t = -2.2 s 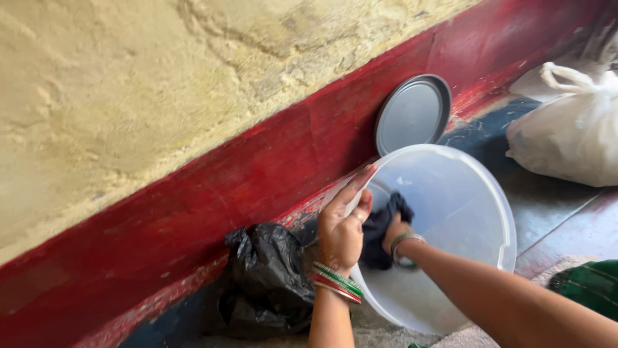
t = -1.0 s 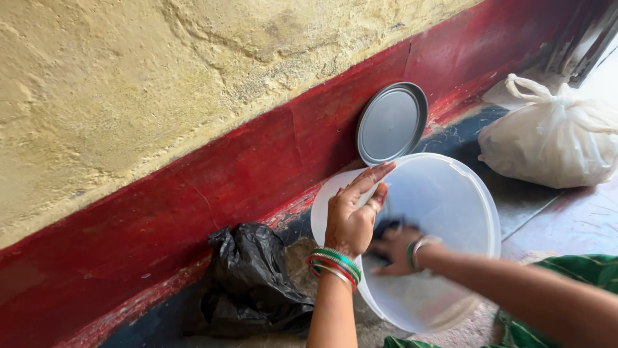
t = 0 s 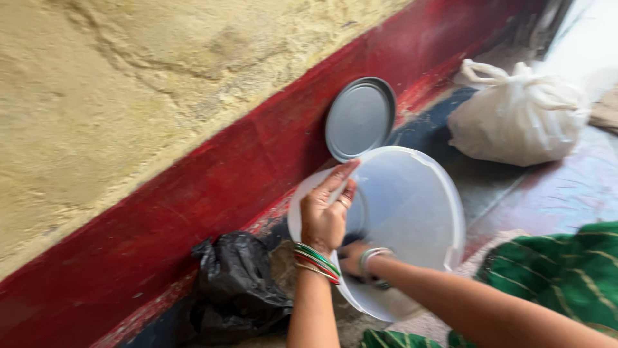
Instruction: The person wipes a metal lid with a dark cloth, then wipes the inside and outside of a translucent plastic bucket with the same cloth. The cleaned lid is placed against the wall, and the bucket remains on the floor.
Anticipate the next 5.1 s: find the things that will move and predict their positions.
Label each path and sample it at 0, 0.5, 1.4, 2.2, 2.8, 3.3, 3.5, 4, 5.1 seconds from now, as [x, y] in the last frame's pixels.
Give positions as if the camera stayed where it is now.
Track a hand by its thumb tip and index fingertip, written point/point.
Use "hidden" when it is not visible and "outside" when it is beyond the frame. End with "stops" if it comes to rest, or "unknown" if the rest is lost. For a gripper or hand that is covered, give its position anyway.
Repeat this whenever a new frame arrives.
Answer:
translucent plastic bucket: [381, 230] [380, 223] [384, 205] [387, 221] [381, 230] [385, 229] [391, 232] [393, 223] [399, 218]
dark cloth: [351, 246] [377, 245] [362, 257] [352, 264] [375, 242] [369, 281] [397, 235] hidden [394, 269]
left hand: [352, 190]/[358, 166] [351, 179]/[352, 161] [353, 159]/[351, 141] [345, 170]/[349, 144] [355, 171]/[362, 147] [364, 176]/[373, 148] [376, 178]/[385, 150] [378, 166]/[382, 140] [362, 186]/[367, 148]
right hand: [338, 266]/[341, 256] [394, 268]/[380, 252] [353, 217]/[333, 240] [333, 272]/[327, 248] [369, 273]/[373, 245] [344, 270]/[355, 267] [384, 244]/[369, 225] [353, 272]/[353, 259] [397, 279]/[385, 267]

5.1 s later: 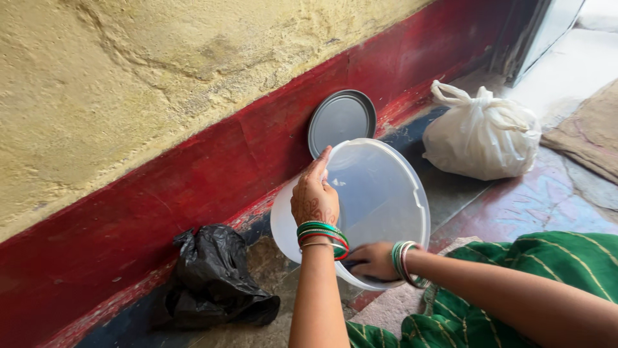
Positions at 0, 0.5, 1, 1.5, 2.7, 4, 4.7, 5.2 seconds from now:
translucent plastic bucket: [355, 213] [360, 217] [343, 211] [339, 220] [337, 218] [337, 216] [335, 222] [339, 221]
dark cloth: [355, 263] [342, 247] [325, 223] [332, 231] [343, 215] [335, 224] [324, 240] [338, 229]
left hand: [323, 182]/[330, 147] [332, 170]/[339, 144] [313, 155]/[316, 144] [324, 163]/[326, 149] [325, 158]/[325, 147] [319, 161]/[319, 147] [317, 161]/[318, 147] [321, 166]/[322, 152]
right hand: [357, 272]/[348, 261] [333, 266]/[333, 255] [312, 201]/[319, 199] [319, 240]/[307, 236] [305, 240]/[308, 220] [314, 232]/[307, 226] [301, 228]/[292, 223] [318, 201]/[316, 197]

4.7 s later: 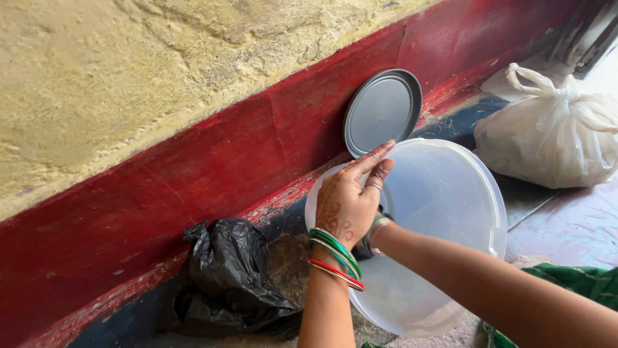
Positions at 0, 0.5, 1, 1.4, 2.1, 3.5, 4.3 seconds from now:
translucent plastic bucket: [411, 236] [412, 233] [414, 239] [410, 233] [415, 227] [413, 224] [417, 213]
dark cloth: [367, 244] [383, 232] [380, 234] [371, 247] [387, 222] [396, 263] hidden
left hand: [392, 159]/[392, 140] [391, 164]/[391, 146] [391, 169]/[390, 148] [393, 162]/[391, 144] [384, 170]/[384, 141] [407, 154]/[397, 137] [411, 143]/[403, 127]
right hand: [341, 229]/[331, 222] [362, 199]/[359, 195] [390, 233]/[388, 226] [342, 224]/[334, 217] [365, 191]/[364, 181] [370, 257]/[382, 251] [368, 263]/[361, 250]

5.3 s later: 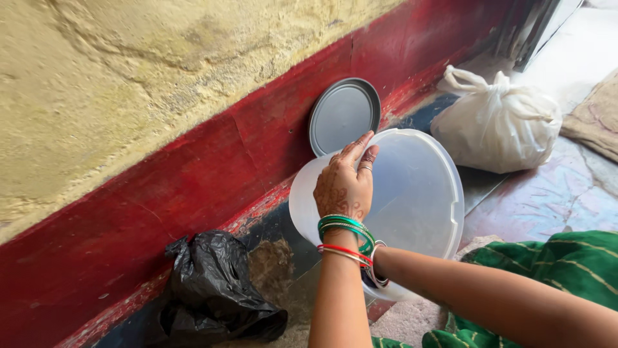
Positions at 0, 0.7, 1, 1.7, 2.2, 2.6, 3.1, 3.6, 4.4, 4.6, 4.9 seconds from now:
translucent plastic bucket: [382, 213] [390, 202] [387, 197] [368, 198] [380, 211] [384, 216] [376, 220] [383, 222] [399, 229] [395, 216] [394, 216]
dark cloth: [370, 278] [368, 225] [378, 267] [371, 271] [373, 280] [363, 307] [382, 296] [375, 236] [366, 243] [384, 228] [353, 241]
left hand: [374, 144]/[368, 132] [367, 138]/[358, 127] [368, 139]/[357, 127] [329, 146]/[322, 132] [328, 163]/[316, 145] [337, 155]/[339, 136] [322, 167]/[321, 156] [353, 160]/[356, 141] [379, 170]/[384, 146] [374, 161]/[377, 140] [367, 166]/[373, 142]
right hand: [341, 264]/[335, 254] [383, 242]/[370, 229] [343, 250]/[335, 241] [328, 235]/[313, 225] [384, 302]/[331, 256] [340, 312]/[308, 239] [381, 327]/[323, 272] [407, 249]/[383, 233] [380, 253]/[375, 244] [359, 198]/[357, 188] [333, 211]/[333, 192]

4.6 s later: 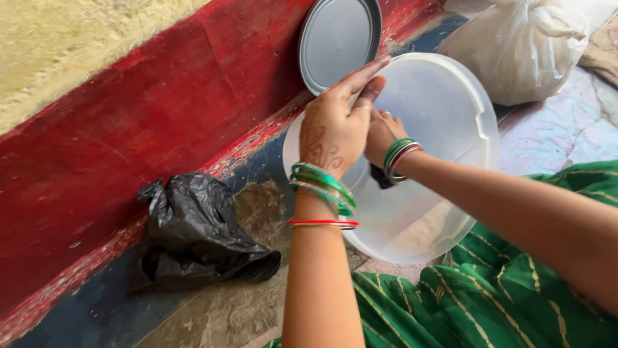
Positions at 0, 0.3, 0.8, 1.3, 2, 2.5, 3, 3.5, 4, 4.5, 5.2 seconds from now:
translucent plastic bucket: [398, 157] [397, 156] [396, 163] [393, 173] [387, 173] [394, 179] [395, 163] [397, 119] [396, 123] [417, 125] [409, 122]
dark cloth: [380, 174] [346, 188] [364, 155] [358, 173] [358, 169] [357, 188] [356, 152] [359, 180] [383, 157] [414, 127] [387, 173]
left hand: [377, 88]/[382, 60] [368, 95]/[377, 62] [368, 93]/[374, 63] [347, 97]/[357, 65] [358, 94]/[363, 67] [365, 105]/[379, 71] [367, 75]/[373, 55] [368, 37]/[378, 15] [399, 42]/[416, 21] [416, 45]/[431, 20] [393, 40]/[390, 24]
right hand: [354, 141]/[353, 130] [325, 156]/[326, 136] [344, 170]/[330, 161] [330, 199]/[315, 192] [345, 200]/[335, 193] [334, 151]/[332, 128] [346, 154]/[355, 155] [354, 153]/[351, 142] [386, 162]/[372, 139] [436, 149]/[421, 128] [398, 185]/[384, 173]

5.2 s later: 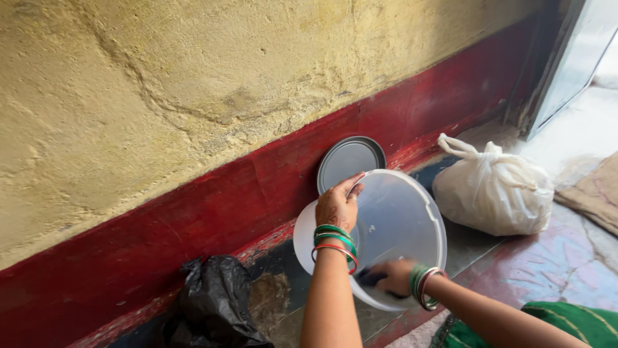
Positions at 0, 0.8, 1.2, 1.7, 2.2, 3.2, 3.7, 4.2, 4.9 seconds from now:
translucent plastic bucket: [375, 238] [368, 230] [373, 227] [366, 226] [374, 220] [301, 243] [299, 246] [294, 250] [303, 251]
dark cloth: [371, 276] [378, 269] [383, 262] [381, 264] [340, 228] [342, 176] [315, 180] [309, 217] [309, 227]
left hand: [361, 182]/[361, 172] [353, 178]/[357, 165] [360, 181]/[351, 165] [358, 168]/[360, 159] [370, 169]/[374, 152] [319, 192]/[316, 218] [273, 196]/[274, 222] [288, 192]/[292, 223] [279, 200]/[286, 232]
right hand: [379, 289]/[369, 276] [362, 282]/[352, 265] [373, 278]/[362, 259] [369, 282]/[354, 257] [361, 248]/[358, 227] [326, 199]/[322, 193] [314, 162]/[303, 174] [290, 190]/[291, 192] [283, 192]/[287, 195]

